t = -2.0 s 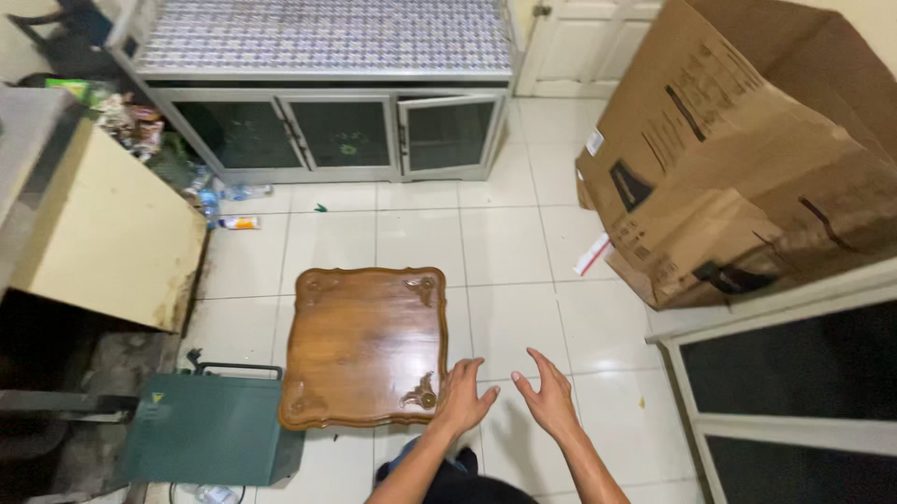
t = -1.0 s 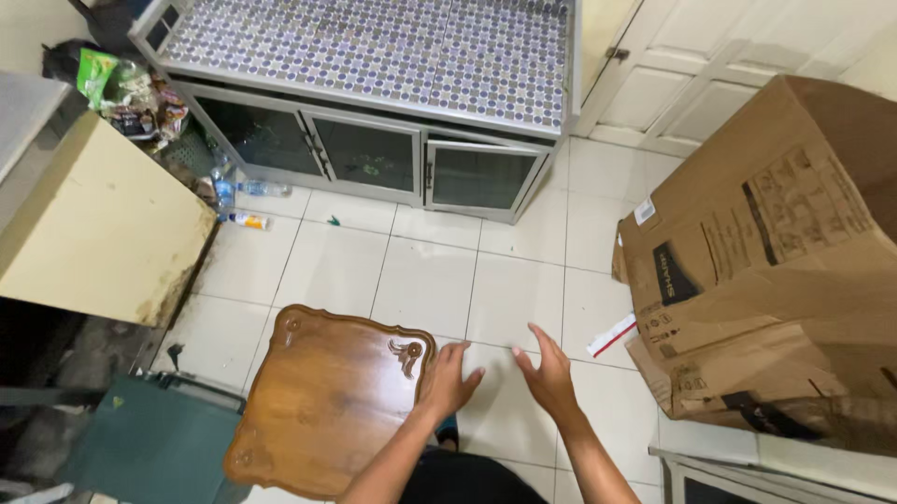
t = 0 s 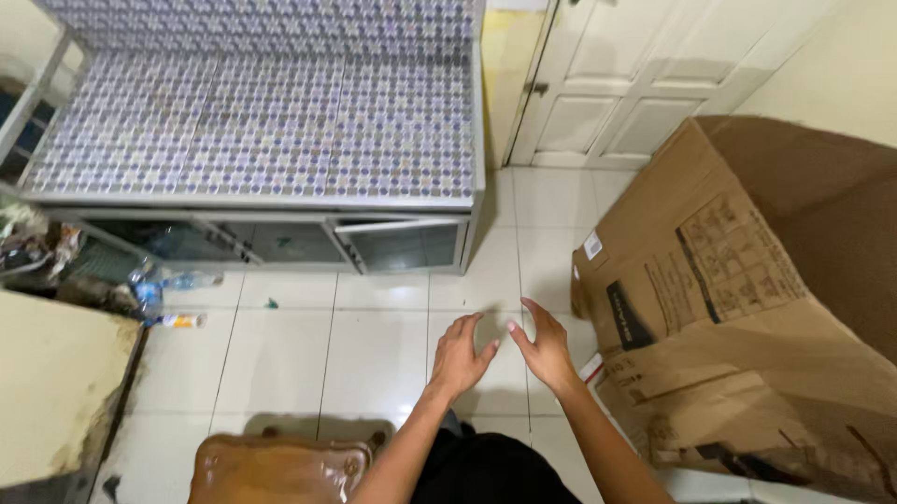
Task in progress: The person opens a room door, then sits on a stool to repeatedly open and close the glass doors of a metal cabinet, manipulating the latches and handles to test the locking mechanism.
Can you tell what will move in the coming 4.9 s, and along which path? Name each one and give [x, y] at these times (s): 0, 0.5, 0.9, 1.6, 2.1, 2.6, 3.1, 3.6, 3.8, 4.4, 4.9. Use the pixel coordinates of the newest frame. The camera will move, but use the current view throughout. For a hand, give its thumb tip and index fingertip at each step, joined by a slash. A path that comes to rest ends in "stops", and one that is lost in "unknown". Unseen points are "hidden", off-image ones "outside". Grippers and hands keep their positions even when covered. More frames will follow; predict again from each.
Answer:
cream paneled room door with lever handle: [638, 77] [638, 77] [638, 77] [638, 77] [638, 77] [638, 77] [638, 77] outside outside outside outside
left hand: [495, 345]/[479, 313] [549, 272]/[538, 243] [558, 200]/[545, 174] [575, 132]/[564, 107] [627, 74]/[613, 55] [617, 45]/[599, 32] [609, 12]/[589, 4] [598, 3]/outside [592, 6]/outside [558, 52]/[540, 45] [563, 67]/[550, 56]
right hand: [511, 324]/[526, 301] [574, 258]/[591, 236] [584, 200]/[601, 180] [596, 120]/[615, 98] [627, 47]/[642, 18] [615, 12]/outside outside outside outside outside outside/[604, 13]

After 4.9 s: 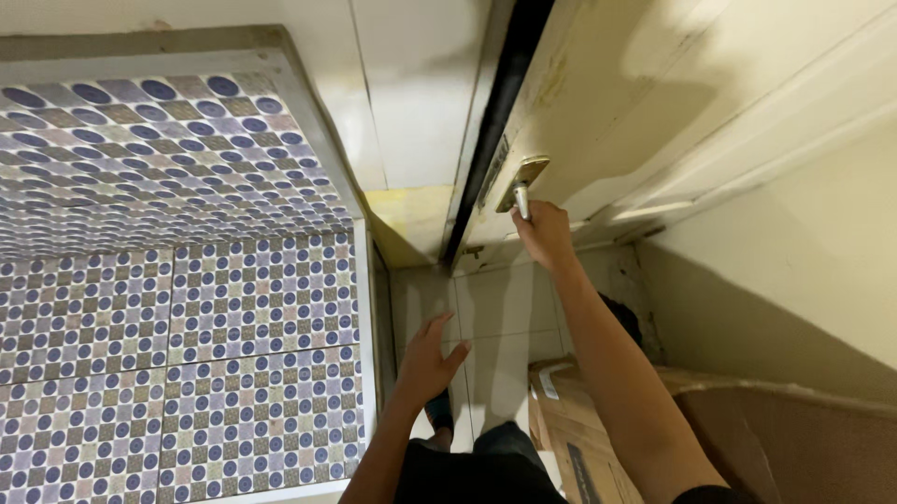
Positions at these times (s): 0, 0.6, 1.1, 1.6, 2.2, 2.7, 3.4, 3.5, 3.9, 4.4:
cream paneled room door with lever handle: [652, 140] [643, 147] [645, 199] [639, 282] [753, 330] [765, 316] [765, 333] [760, 331] [741, 314] [683, 305]
left hand: [468, 344]/[451, 310] [502, 360]/[480, 319] [514, 423]/[497, 381] outside/[558, 466] outside/[591, 471] outside/[581, 462] outside/[579, 459] outside/[574, 459] [581, 503]/[572, 454] [581, 498]/[581, 450]
right hand: [514, 209]/[527, 225] [521, 264]/[528, 274] [550, 326]/[560, 333] [600, 423]/[615, 429] [650, 469]/[653, 457] [656, 460]/[660, 446] [642, 458]/[642, 452] [647, 458]/[650, 450] [668, 445]/[672, 434] [650, 439]/[669, 429]

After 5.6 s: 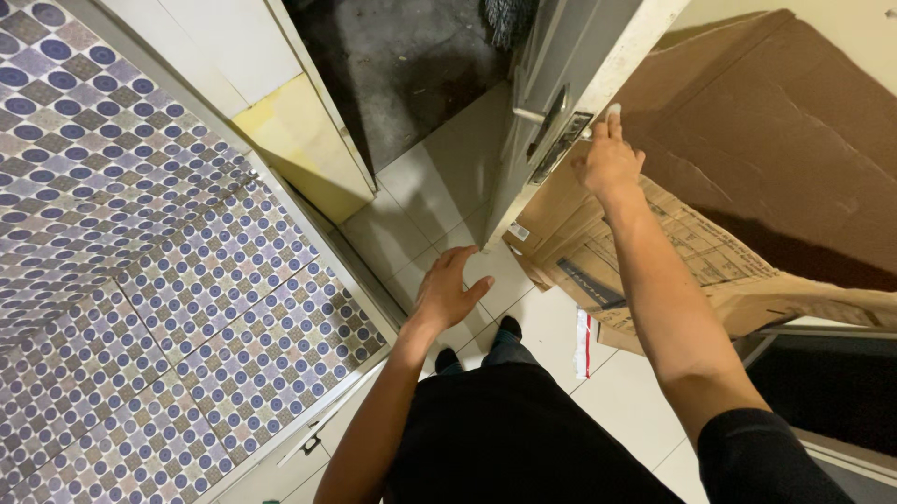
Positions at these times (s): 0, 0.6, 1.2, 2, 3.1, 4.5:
cream paneled room door with lever handle: [575, 77] [521, 91] [478, 62] [432, 26] outside outside
left hand: [490, 282]/[474, 247] [481, 276]/[464, 241] [438, 266]/[413, 232] [413, 256]/[381, 229] [487, 256]/[457, 245] [483, 271]/[456, 268]
right hand: [576, 165]/[600, 122] [551, 162]/[549, 122] [503, 135]/[495, 104] [445, 117]/[445, 96] [365, 55]/[377, 51] [355, 19]/[364, 11]

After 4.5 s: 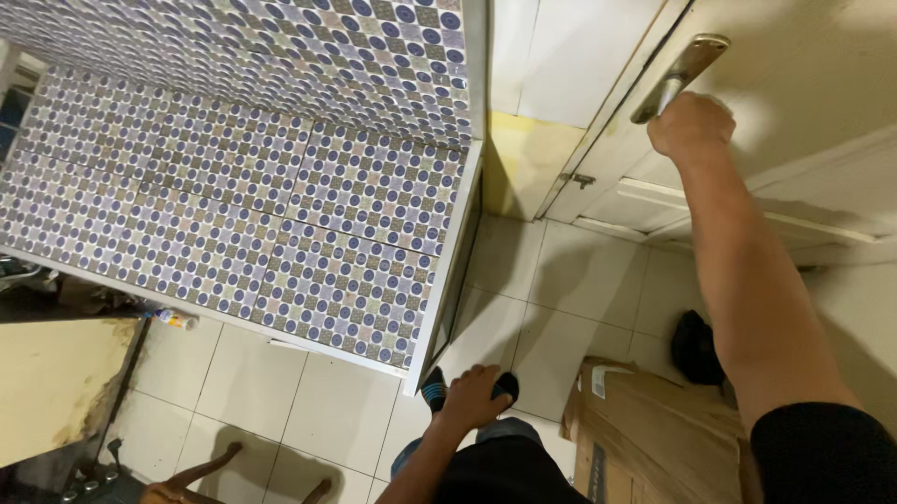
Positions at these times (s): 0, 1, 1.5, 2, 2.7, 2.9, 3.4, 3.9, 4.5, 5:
cream paneled room door with lever handle: [771, 154] [761, 145] [772, 130] [601, 295] stops
left hand: [507, 399]/[495, 365] [503, 422]/[490, 386] [495, 426]/[480, 390] [471, 444]/[456, 404] outside/[351, 471] outside/[299, 502] outside outside/[174, 472] [126, 467]/[121, 438] [114, 415]/[120, 386]
right hand: [664, 126]/[681, 124] [642, 148]/[674, 108] [649, 156]/[680, 95] [583, 245]/[612, 200] [439, 398]/[439, 359] [440, 400]/[447, 359] [429, 397]/[448, 370] [345, 406]/[366, 374] [234, 398]/[254, 368] [195, 401]/[214, 383]

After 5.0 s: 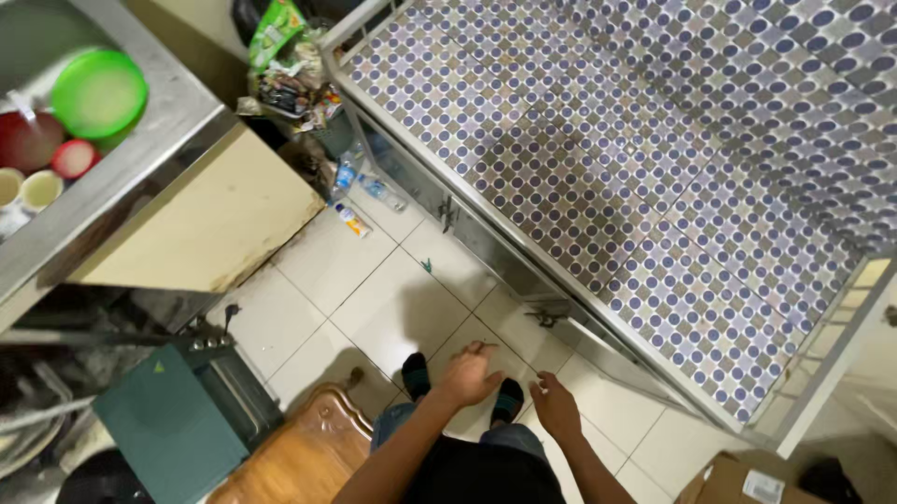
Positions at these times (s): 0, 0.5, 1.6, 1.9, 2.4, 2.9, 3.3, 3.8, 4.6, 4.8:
left hand: [500, 372]/[495, 343] [482, 369]/[481, 345] [480, 360]/[487, 345] [468, 371]/[475, 353] [456, 406]/[463, 390] [461, 411]/[467, 402] [452, 422]/[456, 415] [442, 423]/[449, 408] [440, 426]/[448, 409] [451, 420]/[458, 402]
right hand: [531, 383]/[540, 372] [518, 373]/[521, 371] [491, 349]/[492, 346] [481, 362]/[484, 358] [468, 399]/[473, 394] [465, 405]/[472, 399] [455, 415]/[461, 410] [453, 422]/[461, 416] [463, 426]/[470, 420] [473, 424]/[480, 419]

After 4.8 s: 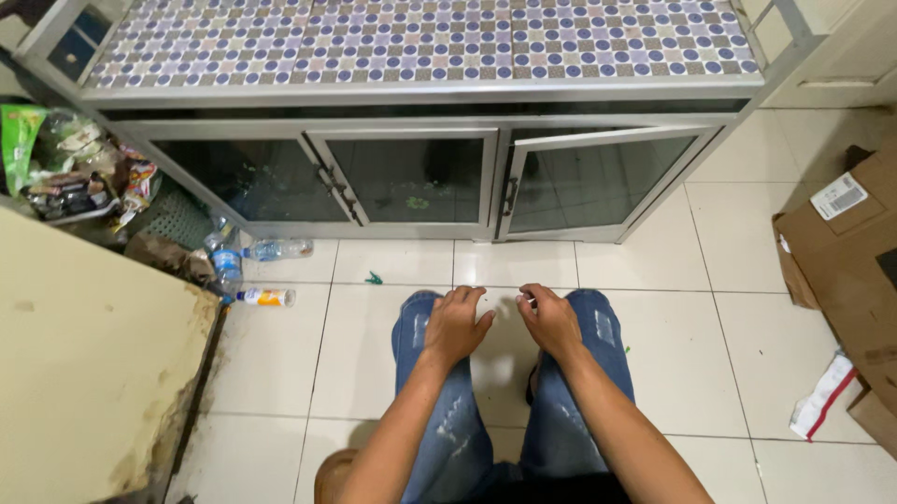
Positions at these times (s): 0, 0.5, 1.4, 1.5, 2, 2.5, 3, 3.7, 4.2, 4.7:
left hand: [491, 317]/[482, 293] [500, 284]/[488, 260] [485, 255]/[471, 236] [485, 254]/[470, 234] [493, 214]/[481, 201] [497, 221]/[488, 209] [499, 223]/[491, 212] [488, 212]/[480, 202] [482, 188]/[475, 173] [483, 187]/[473, 171]
right hand: [518, 299]/[522, 291] [516, 276]/[519, 271] [506, 197]/[511, 194] [505, 192]/[508, 192] [505, 181]/[503, 187] [497, 182]/[495, 184] [495, 180]/[494, 186] [495, 177]/[496, 185] [487, 176]/[493, 176] [492, 180]/[498, 176]

